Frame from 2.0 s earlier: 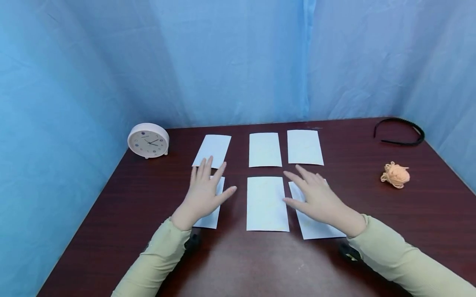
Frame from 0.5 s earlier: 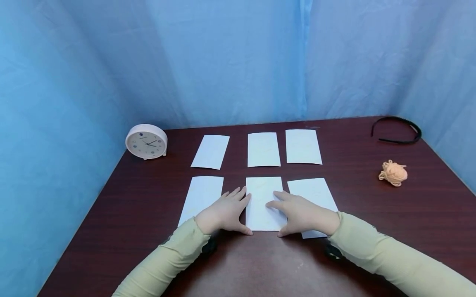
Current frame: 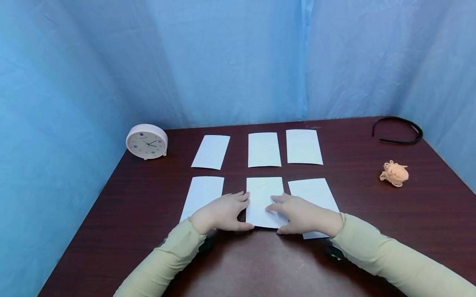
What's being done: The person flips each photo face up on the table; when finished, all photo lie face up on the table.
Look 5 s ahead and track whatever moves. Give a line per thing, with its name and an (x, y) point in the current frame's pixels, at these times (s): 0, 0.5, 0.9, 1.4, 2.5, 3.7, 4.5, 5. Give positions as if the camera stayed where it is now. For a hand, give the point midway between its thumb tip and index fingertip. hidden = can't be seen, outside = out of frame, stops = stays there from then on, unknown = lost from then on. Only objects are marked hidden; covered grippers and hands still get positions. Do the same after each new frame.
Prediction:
blue sunset photo: (266, 202) (265, 193) (264, 191) (262, 175) (270, 155) (268, 158) (265, 182) (263, 186)
left hand: (255, 211) (254, 208) (248, 199) (246, 176) (246, 166) (246, 170) (244, 176) (245, 176)
right hand: (276, 218) (276, 204) (277, 190) (285, 170) (290, 164) (304, 155) (286, 166) (283, 177)

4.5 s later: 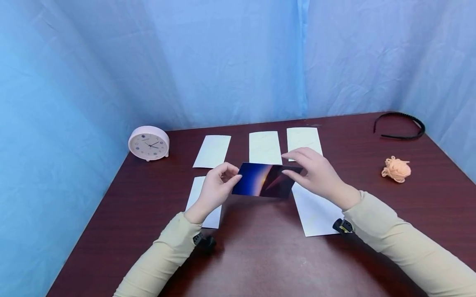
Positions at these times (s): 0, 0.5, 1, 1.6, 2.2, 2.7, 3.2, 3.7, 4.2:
blue sunset photo: (266, 181) (264, 184) (265, 180) (266, 164) (262, 164) (261, 170) (262, 182) (263, 188) (264, 192)
left hand: (245, 175) (246, 176) (236, 166) (239, 167) (246, 169) (246, 172) (247, 179) (250, 180) (252, 188)
right hand: (287, 165) (284, 176) (284, 174) (287, 165) (283, 166) (283, 169) (283, 179) (283, 185) (284, 192)

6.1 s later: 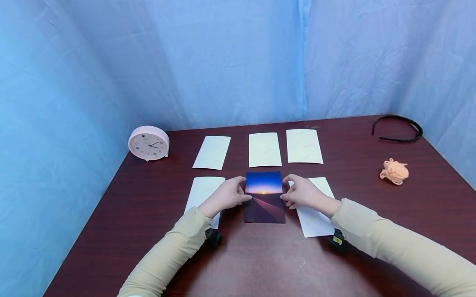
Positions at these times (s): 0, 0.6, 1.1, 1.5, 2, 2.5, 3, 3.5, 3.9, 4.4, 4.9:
left hand: (253, 187) (259, 185) (273, 192) (291, 194) (312, 200) (319, 212) (317, 214) (314, 214) (315, 217) (318, 216) (316, 220)
right hand: (284, 190) (296, 190) (314, 191) (326, 189) (331, 189) (330, 198) (333, 204) (331, 214) (332, 213) (328, 216) (332, 219)

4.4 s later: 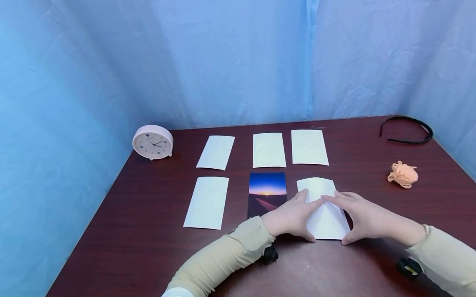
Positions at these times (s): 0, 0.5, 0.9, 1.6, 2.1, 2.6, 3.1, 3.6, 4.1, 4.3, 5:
pink photo with four silhouettes: (324, 207) (323, 207) (318, 198) (329, 184) (327, 171) (323, 160) (311, 148) (310, 144) (308, 152) (306, 154) (308, 183)
left hand: (323, 219) (320, 223) (322, 214) (313, 187) (304, 172) (296, 167) (287, 159) (284, 162) (282, 165) (279, 165) (278, 173)
right hand: (333, 219) (338, 222) (339, 204) (346, 187) (346, 173) (341, 165) (328, 156) (324, 156) (339, 159) (350, 158) (353, 160)

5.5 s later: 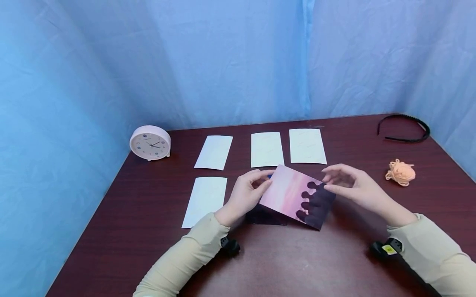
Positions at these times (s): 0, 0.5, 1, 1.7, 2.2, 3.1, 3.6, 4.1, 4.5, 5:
pink photo with four silhouettes: (297, 196) (301, 202) (304, 197) (307, 161) (307, 163) (314, 174) (316, 186) (317, 192) stops
left hand: (277, 176) (281, 178) (276, 170) (288, 170) (290, 171) (297, 179) (300, 202) (301, 206) stops
right hand: (326, 179) (322, 194) (323, 191) (327, 169) (326, 169) (333, 180) (333, 189) (334, 196) stops

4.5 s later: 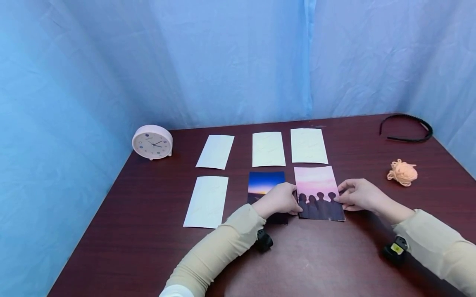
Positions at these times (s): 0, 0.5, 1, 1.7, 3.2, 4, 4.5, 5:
left hand: (303, 206) (303, 207) (302, 194) (271, 186) (205, 207) (208, 210) stops
right hand: (337, 198) (338, 198) (337, 195) (309, 186) (229, 208) (227, 213) stops

